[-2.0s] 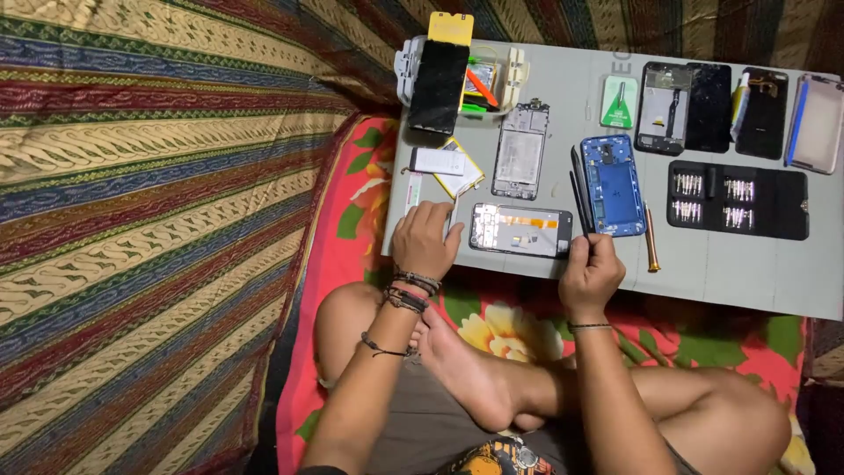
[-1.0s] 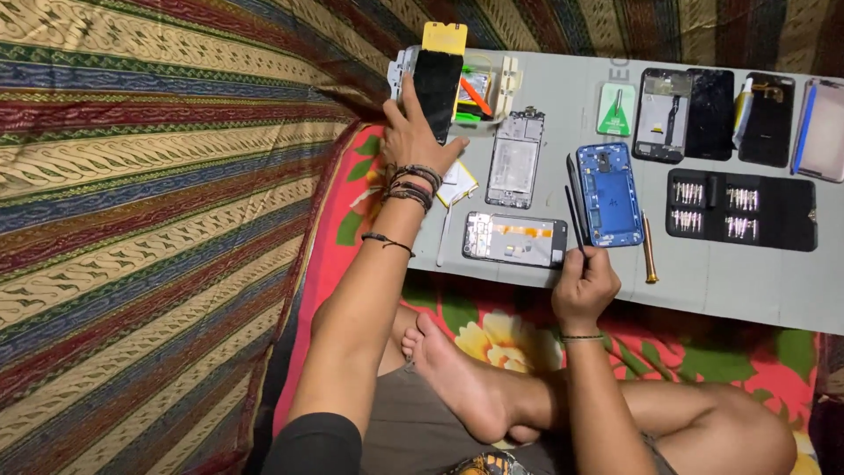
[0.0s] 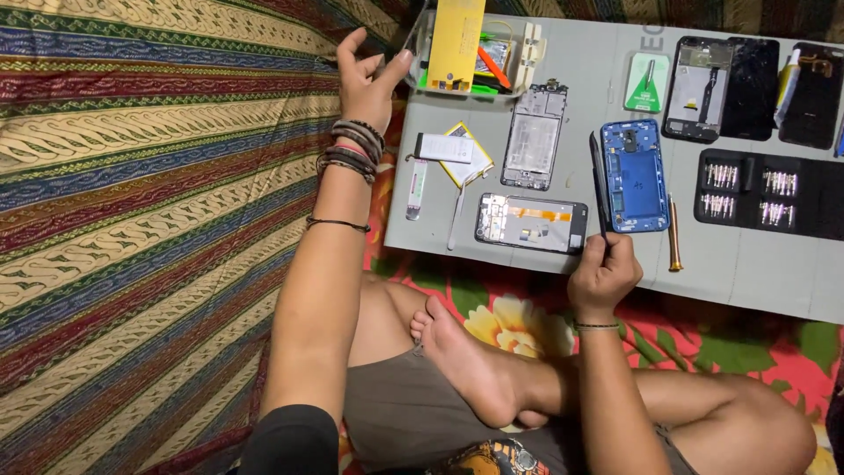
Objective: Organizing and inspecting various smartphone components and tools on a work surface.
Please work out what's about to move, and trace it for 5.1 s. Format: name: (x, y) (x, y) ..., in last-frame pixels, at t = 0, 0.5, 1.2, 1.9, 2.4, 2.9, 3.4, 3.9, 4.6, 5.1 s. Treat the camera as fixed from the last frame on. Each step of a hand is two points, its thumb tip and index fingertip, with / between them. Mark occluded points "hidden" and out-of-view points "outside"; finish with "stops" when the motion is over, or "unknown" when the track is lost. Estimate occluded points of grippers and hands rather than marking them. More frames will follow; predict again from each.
black phone screen: (417, 33) (430, 42) (454, 58) (449, 64) (450, 60) (452, 71) stops
flat gray metal opening tool: (412, 42) (412, 42) (412, 42) (412, 42) (412, 42) (414, 40) (412, 35) (411, 40) (413, 33) (405, 15)
left hand: (403, 58)/(362, 31) (440, 77)/(394, 39) (465, 107)/(430, 67) (464, 108)/(415, 66) (466, 108)/(425, 66) (431, 52)/(404, 48) (416, 43)/(403, 66) (420, 57)/(407, 83) (412, 36)/(404, 53) (406, 27)/(400, 41)

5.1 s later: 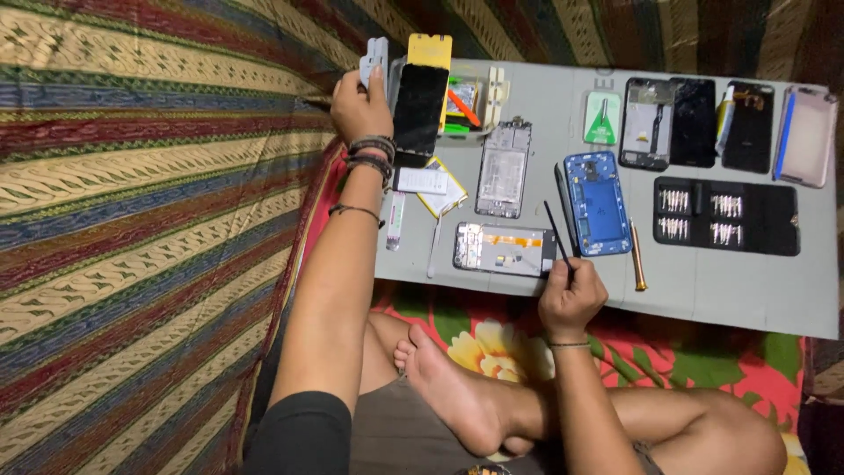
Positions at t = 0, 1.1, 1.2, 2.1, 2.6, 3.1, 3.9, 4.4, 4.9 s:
yellow card: (429, 51) (429, 51) (429, 51) (429, 51) (429, 51) (429, 51) (429, 51) (429, 51) (443, 62)
flat gray metal opening tool: (373, 62) (390, 203) (377, 180) (391, 80) (390, 89) (392, 90) (388, 95) (384, 91) (389, 99)
left hand: (376, 70)/(371, 82) (398, 215)/(386, 208) (381, 196)/(369, 193) (393, 83)/(377, 92) (404, 102)/(379, 108) (409, 106)/(381, 108) (403, 98)/(380, 103) (456, 120)/(443, 86) (479, 134)/(474, 134)

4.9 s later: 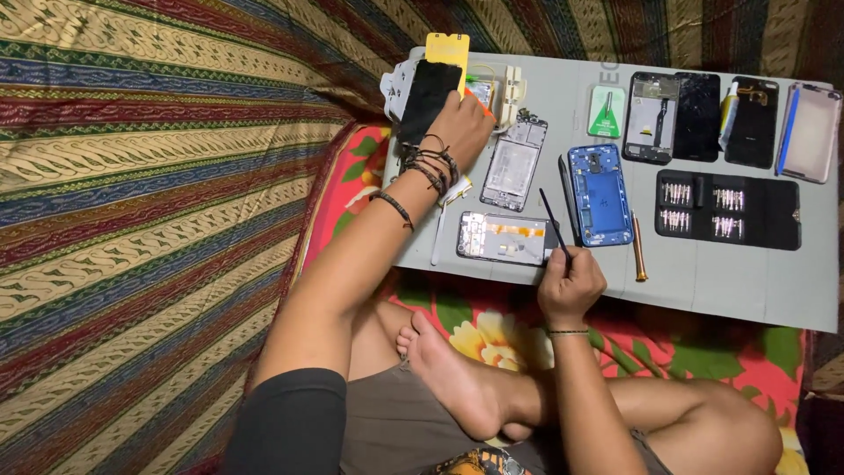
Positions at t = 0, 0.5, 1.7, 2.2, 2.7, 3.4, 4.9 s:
black phone screen: (427, 100) (424, 96) hidden (197, 67) (281, 64) (427, 102) (438, 109)
clear plastic box: (472, 95) (470, 96) hidden (323, 52) (343, 58) (462, 87) (519, 106)
flat gray metal opening tool: (394, 90) (395, 77) hidden hidden (265, 45) (405, 85) (390, 94)
silver phone midframe: (513, 162) (513, 162) (513, 162) (513, 162) (513, 162) (513, 162) (532, 148)
bunch of pry tools and battery: (480, 100) (475, 101) hidden (331, 36) (374, 57) (487, 90) (475, 104)

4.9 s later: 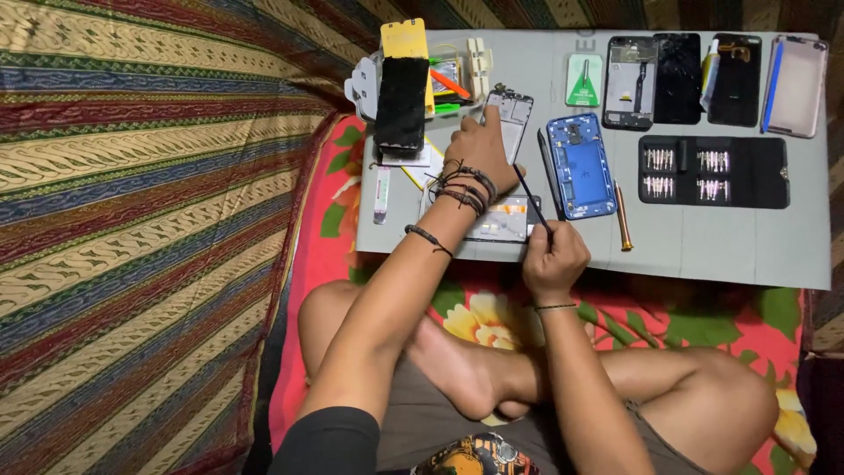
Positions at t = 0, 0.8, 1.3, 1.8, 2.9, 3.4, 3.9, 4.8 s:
thin dark brush: (531, 198) (532, 195) (530, 196) (539, 194) (567, 189) (566, 188) (604, 174) (526, 134)
silver phone midframe: (508, 129) (447, 85) (418, 99) (439, 94) (521, 108) stops
tiny dark phone part: hidden (500, 82) (500, 82) (500, 82) (500, 82) (500, 82) (500, 82) (499, 99)
left hand: (511, 161)/(486, 126) (417, 96)/(455, 95) (392, 117)/(426, 105) (428, 113)/(431, 101) (531, 142)/(502, 104) (537, 138)/(503, 101) (401, 211)/(378, 195) (407, 220)/(400, 207)
right hand: (540, 222)/(539, 232) (542, 227)/(543, 232) (540, 225)/(540, 232) (546, 226)/(546, 230) (558, 227)/(549, 230) (557, 228)/(548, 230) (581, 213)/(559, 221) (504, 115)/(498, 102)

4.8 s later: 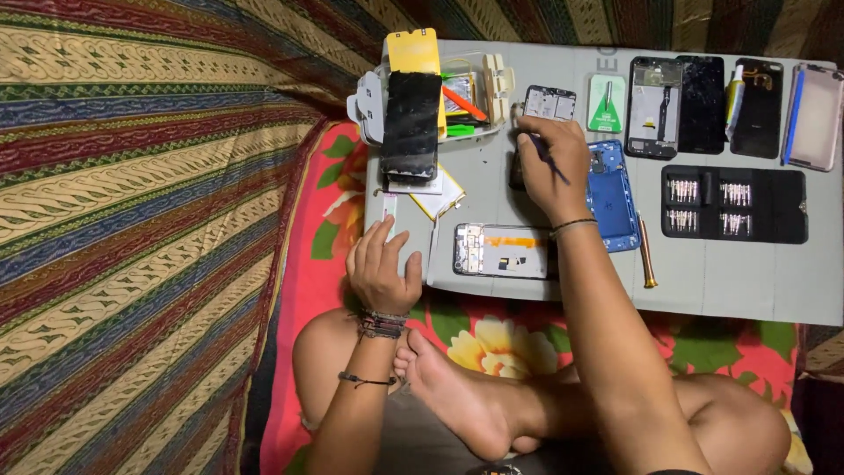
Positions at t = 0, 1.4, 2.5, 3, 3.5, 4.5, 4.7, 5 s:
black phone screen: (411, 125) (411, 125) (411, 125) (403, 120) (422, 94) (516, 137) (523, 141) (502, 153)
yellow card: (414, 53) (414, 53) (414, 53) (414, 53) (414, 53) (424, 75) (401, 32) (320, 133)
thin dark brush: (549, 158) (509, 237) (478, 237) (441, 183) (484, 160) (552, 232) (559, 233) (542, 243)
small white tube: (390, 208) (390, 208) (391, 243) (383, 248) (375, 250) (351, 266) stops
tiny dark phone part: (516, 116) (474, 200) hidden hidden hidden hidden hidden hidden
left hand: (420, 251)/(410, 234) (425, 255)/(408, 233) (400, 259)/(392, 238) (403, 258)/(395, 240) (402, 260)/(393, 241) (421, 98)/(400, 102) (396, 74)/(389, 94) (345, 166)/(338, 164)
right hand: (525, 137)/(520, 122) (485, 220)/(473, 206) (450, 224)/(449, 195) (425, 169)/(417, 149) (466, 129)/(461, 109) (539, 191)/(543, 180) (546, 195)/(550, 185) (521, 216)/(523, 205)

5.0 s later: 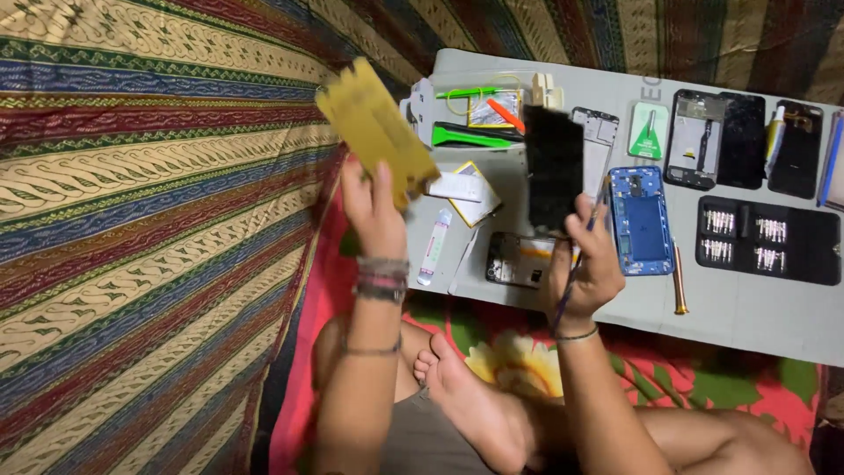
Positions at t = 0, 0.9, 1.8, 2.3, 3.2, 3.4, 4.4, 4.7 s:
black phone screen: (554, 169) (437, 241) (404, 208) stops
yellow card: (376, 132) (394, 238) (361, 199) stops
thin dark brush: (578, 260) (491, 318) (474, 215) (490, 169) (467, 121) (472, 110) (473, 110) (507, 113)
bunch of pry tools and battery: (485, 127) (485, 127) (485, 134) (469, 147) (460, 138) (459, 134) (460, 126) (488, 91)
left hand: (389, 166)/(382, 164) (440, 266)/(430, 243) (410, 220)/(413, 194) (410, 218)/(408, 191) (408, 218)/(408, 193) (408, 216)/(408, 190) (406, 220)/(407, 197) (407, 223)/(413, 197)
right hand: (559, 232)/(563, 221) (473, 292)/(457, 289) (471, 162)/(466, 158) (474, 155)/(471, 144) (473, 155)/(478, 141) (468, 151)/(473, 139) (476, 139)/(476, 130) (499, 114)/(491, 99)

